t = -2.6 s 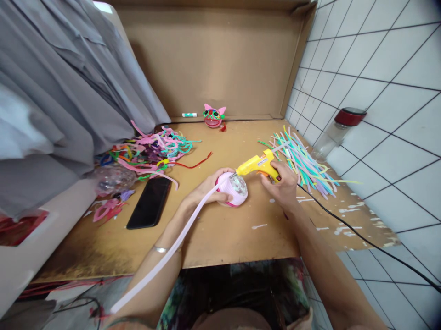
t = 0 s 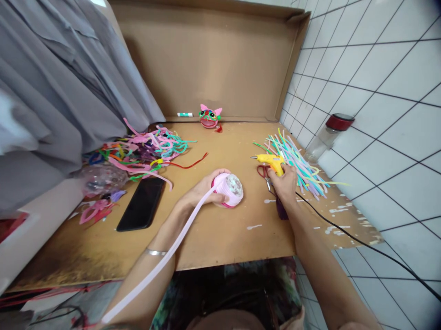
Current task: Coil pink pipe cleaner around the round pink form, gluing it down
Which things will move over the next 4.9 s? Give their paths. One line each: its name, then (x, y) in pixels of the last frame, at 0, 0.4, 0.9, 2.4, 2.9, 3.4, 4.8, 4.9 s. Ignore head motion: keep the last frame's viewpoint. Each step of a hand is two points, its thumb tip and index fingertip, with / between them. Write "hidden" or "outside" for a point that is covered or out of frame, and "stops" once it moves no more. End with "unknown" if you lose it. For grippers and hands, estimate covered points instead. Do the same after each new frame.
yellow hot glue gun: (271, 160) (268, 169) stops
long pink pipe cleaner: (166, 258) (173, 260) (195, 272) (273, 253) (274, 254) (265, 254) (275, 252) (271, 253)
right hand: (269, 169)/(275, 168) (267, 174)/(276, 172) (225, 193)/(218, 187) (238, 194)/(229, 192) (237, 195)/(228, 192) (234, 195)/(229, 194) (236, 196)/(231, 197) (236, 197)/(231, 198)

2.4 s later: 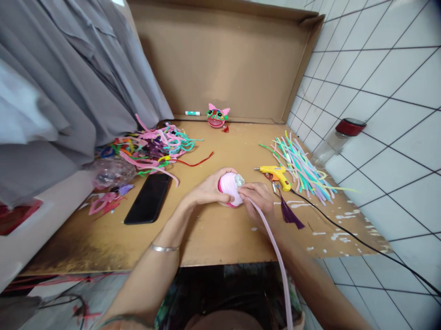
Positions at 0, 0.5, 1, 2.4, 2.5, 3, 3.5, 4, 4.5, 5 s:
long pink pipe cleaner: (279, 256) (280, 256) (270, 256) (281, 255) (277, 255) (289, 253) (290, 253) (290, 250) (291, 251) (295, 247)

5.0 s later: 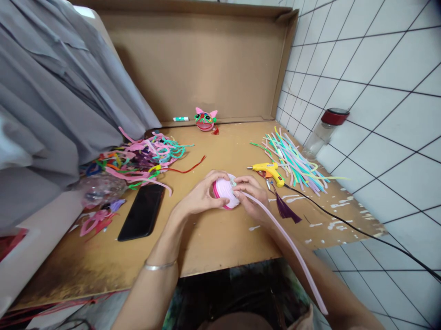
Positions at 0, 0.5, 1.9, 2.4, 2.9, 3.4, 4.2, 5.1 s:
long pink pipe cleaner: (291, 243) (292, 239) (293, 239) (293, 234) (274, 252) (286, 251) (212, 263) (222, 229)
left hand: (229, 201)/(229, 183) (228, 201)/(228, 184) (229, 201)/(230, 181) (234, 205)/(230, 181) (235, 203)/(230, 177) (233, 201)/(231, 177) (230, 197)/(225, 174) (225, 194)/(219, 173)
right hand: (236, 192)/(232, 192) (237, 190)/(233, 191) (237, 191)/(232, 191) (236, 191)/(232, 190) (240, 192)/(236, 189) (237, 197)/(235, 194) (202, 314)/(198, 298) (263, 171)/(276, 172)

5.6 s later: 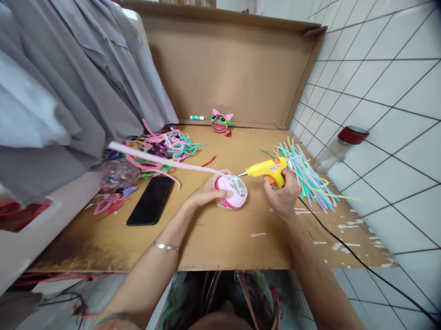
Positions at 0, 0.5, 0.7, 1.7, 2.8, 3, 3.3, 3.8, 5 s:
long pink pipe cleaner: (167, 162) (165, 174) (170, 210) (165, 196) (168, 206) (163, 200) (166, 208) (166, 210) (163, 204)
right hand: (268, 178)/(277, 172) (263, 180)/(270, 175) stops

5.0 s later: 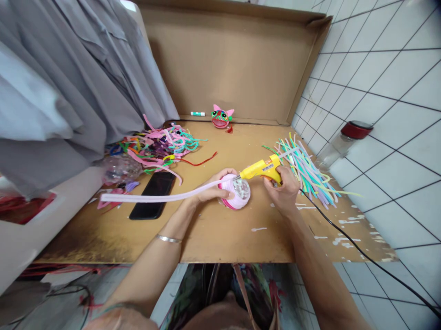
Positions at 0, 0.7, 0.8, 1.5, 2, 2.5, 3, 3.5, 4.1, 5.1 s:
yellow hot glue gun: (264, 168) (264, 168) (264, 169) (264, 168) (265, 168) (265, 167) (273, 164) (287, 168) (273, 173) (281, 175)
long pink pipe cleaner: (165, 198) (165, 205) (165, 206) (162, 200) (164, 202) (164, 203) (165, 205) (167, 195) (198, 195) (300, 200)
right hand: (269, 176)/(271, 173) (267, 177)/(270, 172) (267, 176)/(271, 172) (268, 176)/(270, 173) (269, 176)/(270, 173) (268, 176)/(271, 172) (271, 173)/(277, 169) (282, 172)/(289, 174) (270, 174)/(277, 166) (246, 184)/(243, 187)

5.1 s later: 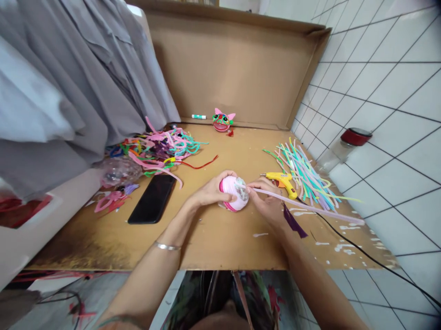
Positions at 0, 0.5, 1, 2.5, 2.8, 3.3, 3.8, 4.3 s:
long pink pipe cleaner: (303, 206) (302, 223) (299, 229) (290, 233) (288, 240) (267, 247) (259, 249) (257, 246)
right hand: (248, 188)/(246, 191) (247, 192)/(246, 196) (246, 194)/(244, 198) (243, 197)/(241, 201) (243, 200)/(240, 201) (247, 191)/(238, 180) (242, 195)/(234, 185) (245, 197)/(236, 193)

